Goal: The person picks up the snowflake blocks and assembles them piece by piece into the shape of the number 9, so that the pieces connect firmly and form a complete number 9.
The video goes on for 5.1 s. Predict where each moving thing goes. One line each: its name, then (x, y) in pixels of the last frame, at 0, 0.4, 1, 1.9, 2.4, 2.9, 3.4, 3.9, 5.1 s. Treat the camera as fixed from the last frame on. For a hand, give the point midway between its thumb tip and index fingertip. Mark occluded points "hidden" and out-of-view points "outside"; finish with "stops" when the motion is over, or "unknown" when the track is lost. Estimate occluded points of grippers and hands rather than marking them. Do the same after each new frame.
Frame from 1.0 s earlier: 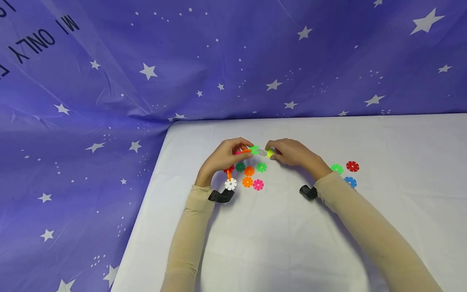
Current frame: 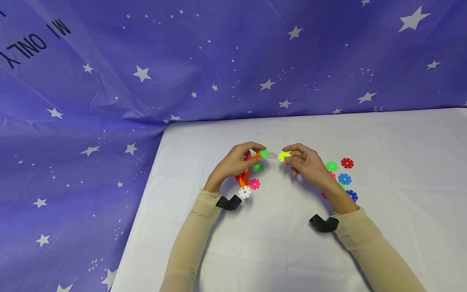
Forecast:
left hand: (263, 155) (266, 155) (267, 154) (272, 156) stops

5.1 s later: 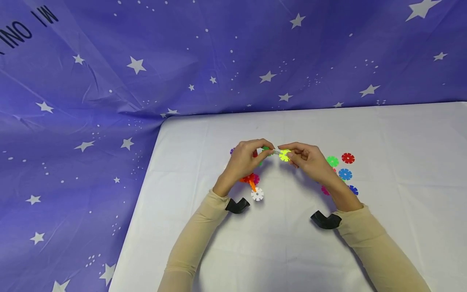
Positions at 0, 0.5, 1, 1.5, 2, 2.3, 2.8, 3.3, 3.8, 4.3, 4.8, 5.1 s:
multicolored snowflake block chain: (255, 160) (252, 159) (236, 154) (251, 159) (255, 159) (258, 160) (261, 155) (260, 155) (258, 157) (257, 157) (253, 162) (250, 163)
yellow snowflake block: (285, 155) (282, 154) (268, 145) (281, 157) (287, 155) (290, 154) (295, 151) (295, 152) (292, 153) (292, 154) (288, 157) (283, 161)
orange snowflake block: hidden hidden (244, 166) (244, 166) (244, 166) (244, 166) (244, 166) (249, 167) (270, 170) (281, 171) stops
orange snowflake block: hidden hidden (243, 177) (243, 177) (243, 177) (243, 177) (243, 177) (253, 173) (262, 169) (270, 171) stops
pink snowflake block: (255, 179) (255, 179) (255, 179) (255, 179) (255, 179) (255, 179) (255, 179) (256, 181) (269, 182) (272, 185) stops
purple snowflake block: (233, 151) hidden hidden hidden hidden hidden (235, 152) (243, 154) (264, 159) stops
left hand: (273, 152) (270, 149) (255, 144) (268, 150) (269, 151) (266, 147) (243, 162) (246, 164) (254, 167) (262, 170) (261, 156) (260, 153)

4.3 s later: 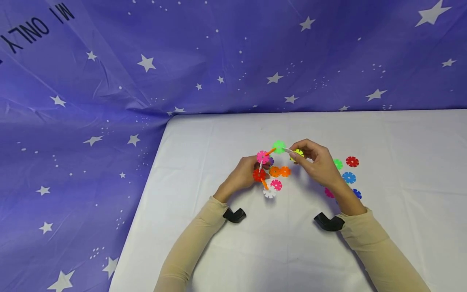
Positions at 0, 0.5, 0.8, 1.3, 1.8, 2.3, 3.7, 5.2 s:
multicolored snowflake block chain: (263, 157) (258, 161) (255, 163) (252, 161) (252, 162) (252, 162) (256, 168) (254, 168)
yellow snowflake block: (297, 155) (293, 158) (288, 162) (300, 158) (291, 161) (293, 163) (297, 177) (298, 170)
orange snowflake block: (285, 171) (285, 171) (285, 171) (285, 171) (285, 171) (285, 171) (283, 161) (277, 158)
left hand: (266, 170) (267, 156) (265, 154) (267, 153) (269, 155) (269, 156) (272, 160) (267, 160)
right hand: (290, 153) (284, 158) (286, 155) (294, 151) (288, 160) (287, 164) (283, 158) (297, 173)

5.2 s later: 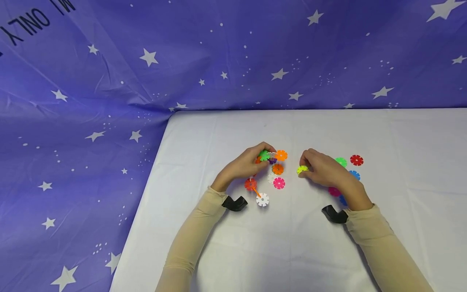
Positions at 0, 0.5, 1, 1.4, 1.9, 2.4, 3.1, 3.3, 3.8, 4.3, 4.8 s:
yellow snowflake block: (302, 169) (296, 157) (293, 157) (293, 156) (290, 156) (289, 157) (279, 155) (278, 155) (280, 160) (281, 157) (276, 153)
orange snowflake block: (281, 156) (280, 156) (280, 157) (280, 156) (279, 154) (279, 153) (271, 151) (270, 151) (272, 155) (272, 152) (267, 150)
orange snowflake block: (278, 169) (278, 169) (278, 169) (278, 169) (278, 169) (278, 169) (278, 169) (278, 169) (288, 173) (291, 170) (289, 157)
right hand: (301, 171) (292, 160) (290, 160) (289, 158) (286, 159) (285, 160) (285, 165) (280, 174) (285, 177) (286, 170) (289, 154)

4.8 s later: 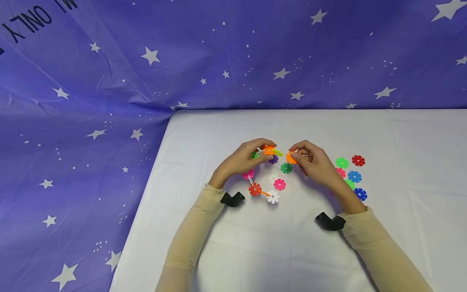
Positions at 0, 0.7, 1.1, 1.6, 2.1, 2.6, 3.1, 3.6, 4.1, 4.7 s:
yellow snowflake block: (277, 152) (277, 152) (279, 151) (273, 152) (268, 155) stops
orange snowflake block: (269, 150) (269, 150) (271, 152) (264, 151) (260, 156) stops
orange snowflake block: (291, 157) (289, 155) (289, 154) (282, 154) (277, 156) (277, 158) (277, 156) stops
dark green snowflake block: (286, 168) (286, 168) (286, 168) (286, 168) (288, 170) (293, 165) (287, 159) stops
left hand: (273, 152) (276, 154) (276, 154) (271, 153) (265, 158) (277, 158) stops
right hand: (290, 154) (289, 154) (288, 153) (290, 154) (286, 172) (292, 166) (288, 162) (287, 160) (285, 162) (286, 166)

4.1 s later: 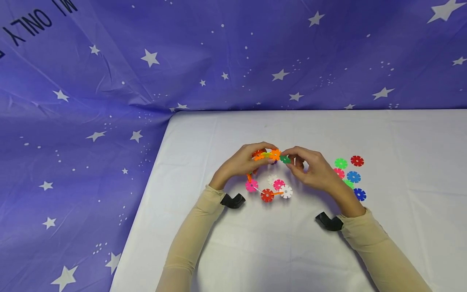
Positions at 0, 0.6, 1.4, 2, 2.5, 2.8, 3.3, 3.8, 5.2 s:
dark green snowflake block: (285, 159) (285, 162) (284, 159) (287, 155) (286, 156) (285, 158) (275, 156) stops
pink snowflake block: (279, 185) (279, 185) (279, 185) (279, 185) (279, 185) (279, 185) (279, 185) (280, 184) (289, 158)
right hand: (284, 163) (285, 166) (285, 164) (288, 158) (288, 159) (288, 161) (289, 162) (283, 184) (288, 156)

